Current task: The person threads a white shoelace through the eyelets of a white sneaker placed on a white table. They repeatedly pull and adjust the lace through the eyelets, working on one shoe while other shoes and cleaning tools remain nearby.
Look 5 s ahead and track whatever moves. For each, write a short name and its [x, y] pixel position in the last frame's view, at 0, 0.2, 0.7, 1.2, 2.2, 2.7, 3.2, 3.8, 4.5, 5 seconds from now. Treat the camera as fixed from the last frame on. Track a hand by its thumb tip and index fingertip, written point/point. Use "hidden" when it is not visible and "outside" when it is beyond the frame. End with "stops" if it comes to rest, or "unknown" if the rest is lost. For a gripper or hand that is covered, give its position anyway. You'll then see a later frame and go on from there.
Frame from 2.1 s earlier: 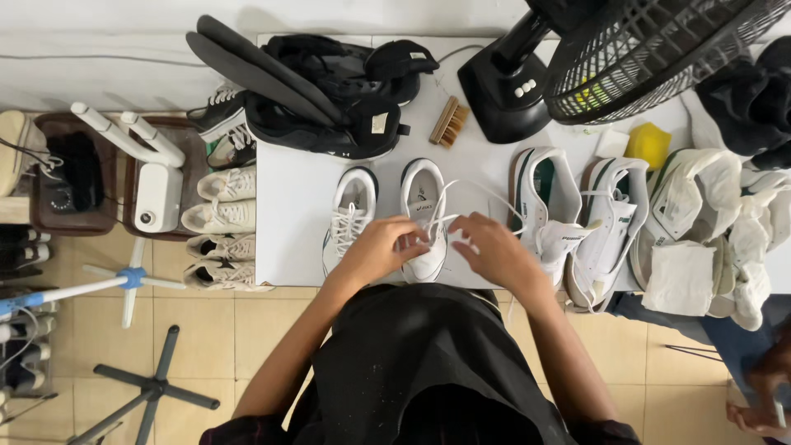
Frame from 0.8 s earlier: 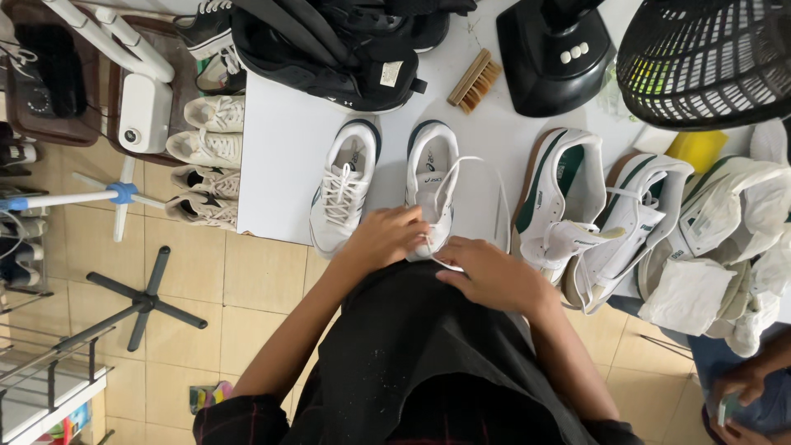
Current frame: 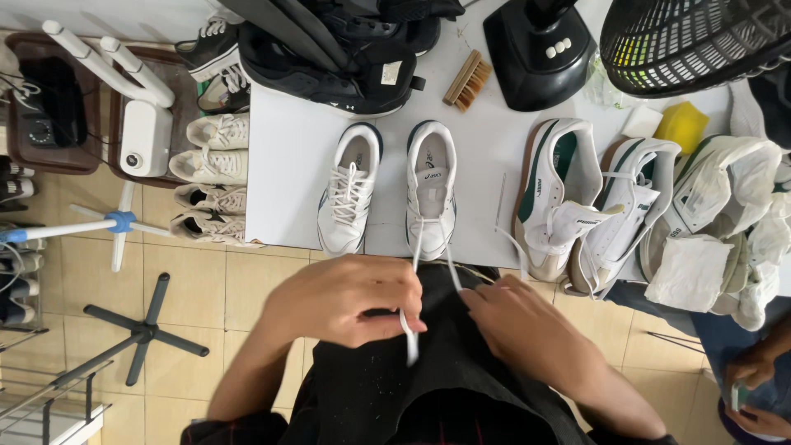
white shoelace: [423, 241] [417, 261] [469, 365] [515, 436] [453, 262] [428, 261] [429, 249] [410, 205] [413, 255] [414, 227]
left hand: [419, 326]/[409, 323] [413, 359]/[401, 363] [660, 305]/[615, 276] unknown
right hand: [480, 314]/[471, 312] [547, 333]/[505, 322] [592, 247]/[688, 221] outside [529, 193]/[504, 175] [419, 204]/[424, 205] [418, 205]/[421, 204] [430, 213]/[442, 207] [436, 228]/[430, 216] [433, 222]/[431, 211]

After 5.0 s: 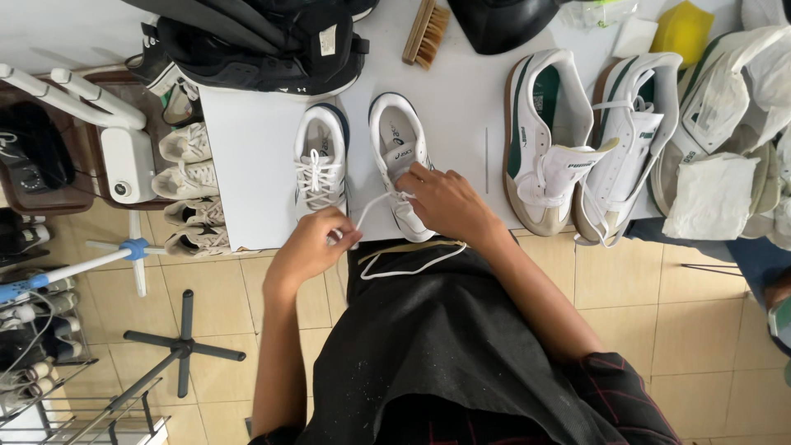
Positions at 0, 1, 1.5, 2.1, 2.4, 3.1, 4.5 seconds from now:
white shoelace: [389, 210] [388, 214] [394, 204] [435, 230] [423, 201] [393, 207] [392, 209]
left hand: [361, 234]/[354, 238] [380, 205]/[385, 205] [372, 211]/[381, 199] [390, 208]/[400, 198] [400, 195]/[392, 200] [377, 183]/[368, 178] [389, 194]/[394, 204]
right hand: [409, 200]/[405, 189] [408, 197]/[403, 194] [412, 196]/[403, 192] [435, 222]/[415, 219] [424, 191]/[412, 177] [401, 190]/[401, 193] [404, 191]/[399, 191]

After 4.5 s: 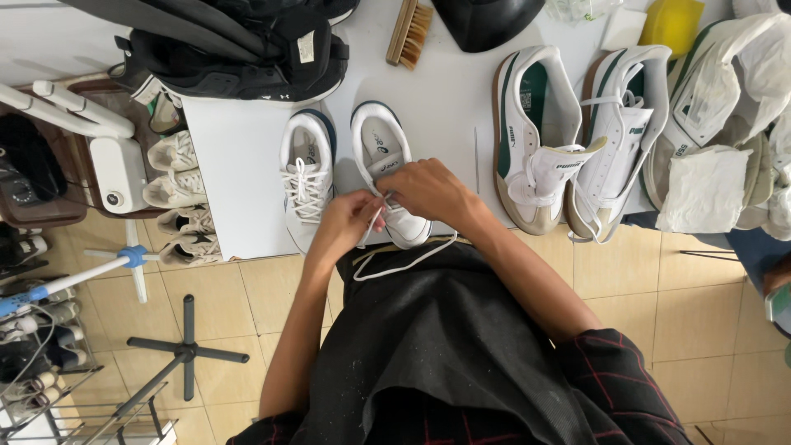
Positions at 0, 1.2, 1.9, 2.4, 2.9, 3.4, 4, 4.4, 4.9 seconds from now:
white shoelace: [383, 216] [406, 226] [379, 217] [400, 207] [402, 206] [406, 199] [406, 200] [441, 185] [413, 197]
left hand: [379, 201]/[385, 211] [353, 208]/[356, 196] [317, 229]/[317, 240] [419, 214]/[417, 199] [397, 186]/[389, 192] [406, 188]/[397, 191] [413, 190]/[404, 194] [399, 192]/[385, 200] [391, 195]/[398, 184]
right hand: [395, 196]/[390, 197] [475, 325]/[460, 326] [456, 213]/[449, 213] [421, 205]/[418, 197] [440, 191]/[436, 182] [425, 199]/[421, 190] [419, 195]/[420, 189] unknown

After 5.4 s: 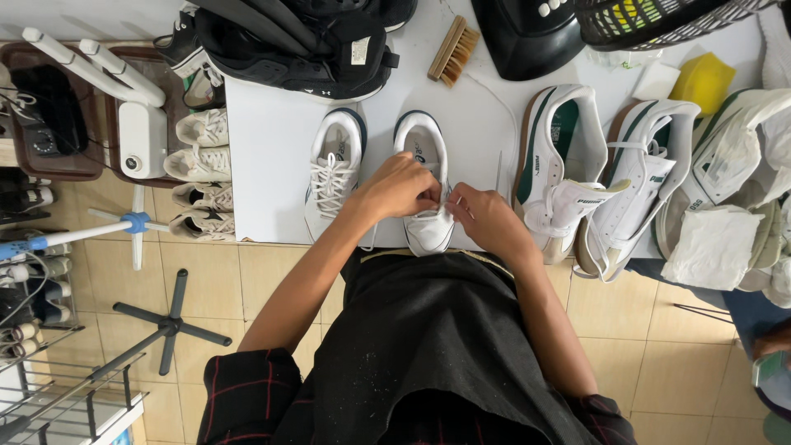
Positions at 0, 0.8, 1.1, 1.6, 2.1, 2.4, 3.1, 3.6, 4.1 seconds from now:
white shoelace: [442, 206] [432, 210] [427, 209] [423, 221] [471, 368] [383, 443] [488, 307] [421, 215] [428, 197]
white Asics sneaker: [424, 180] [425, 183] [419, 199] [419, 199] [419, 199] [419, 199] [419, 199] [418, 180] [422, 169]
left hand: [438, 208]/[432, 205] [418, 218]/[430, 197] [415, 215]/[398, 215] [330, 296]/[360, 283] [326, 374]/outside unknown
right hand: [451, 208]/[452, 205] [450, 210]/[456, 210] [453, 212]/[456, 214] [522, 278]/[490, 263] [637, 320]/[564, 318] [605, 283]/[683, 282] [695, 208]/[665, 186] [425, 220]/[430, 212] [441, 200]/[443, 197]

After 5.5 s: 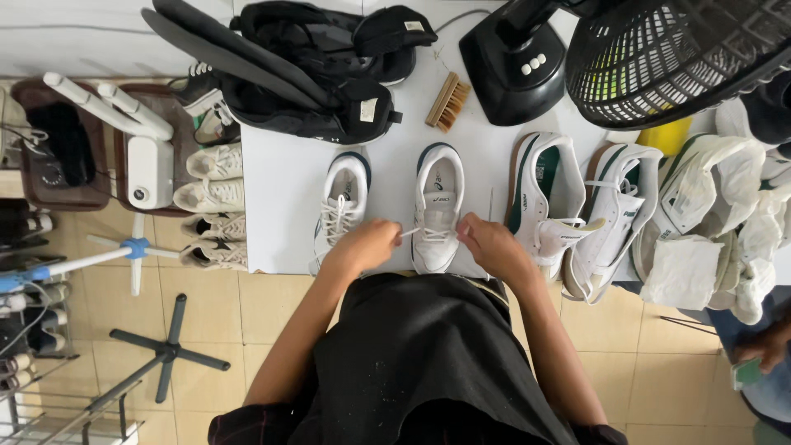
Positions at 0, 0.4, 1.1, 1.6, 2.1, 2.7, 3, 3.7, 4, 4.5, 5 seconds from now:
white shoelace: [434, 235] [428, 247] [478, 397] [477, 431] [482, 423] [433, 239] [421, 224] [420, 218] [407, 217] [436, 221] [434, 224]
left hand: [393, 242]/[387, 252] [346, 318]/[372, 330] [577, 384]/[571, 385] [631, 421]/[621, 441] [663, 390]/[662, 406] [383, 273]/[385, 271] [426, 225]/[412, 216] [400, 215]/[402, 220] [329, 254]/[325, 265] [416, 216]/[411, 216] [415, 223]/[413, 213]
right hand: [462, 239]/[463, 234] [510, 301]/[495, 289] [605, 313]/[643, 319] [765, 313]/[750, 294] [788, 313]/[759, 299] [475, 239]/[467, 228] [437, 218]/[441, 225] [431, 226]/[442, 222] [448, 234]/[452, 227] [453, 229]/[457, 228] [456, 231]/[460, 222]

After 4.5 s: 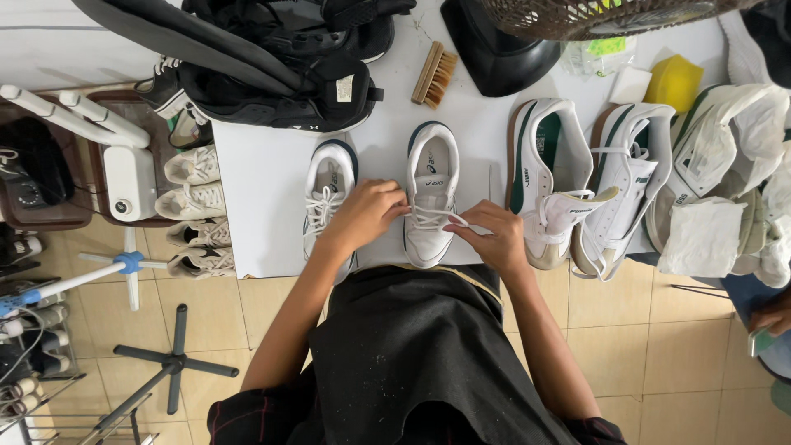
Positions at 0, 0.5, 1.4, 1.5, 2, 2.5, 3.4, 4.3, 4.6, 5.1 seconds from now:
left hand: [407, 212]/[402, 213] [406, 221]/[403, 210] [397, 210]/[402, 218] [396, 214]/[399, 217] [400, 203]/[396, 203] [407, 212]/[406, 207] [409, 218]/[405, 210] [408, 219]/[403, 216] [393, 222]/[393, 225] [426, 204]/[427, 180]
right hand: [448, 223]/[452, 221] [452, 224]/[455, 215] [446, 226]/[446, 216] [447, 228]/[446, 216] [441, 223]/[445, 216] [451, 220]/[439, 212] [450, 223]/[452, 214] [418, 184]/[429, 177] [426, 181]/[435, 192] [430, 229]/[434, 224]

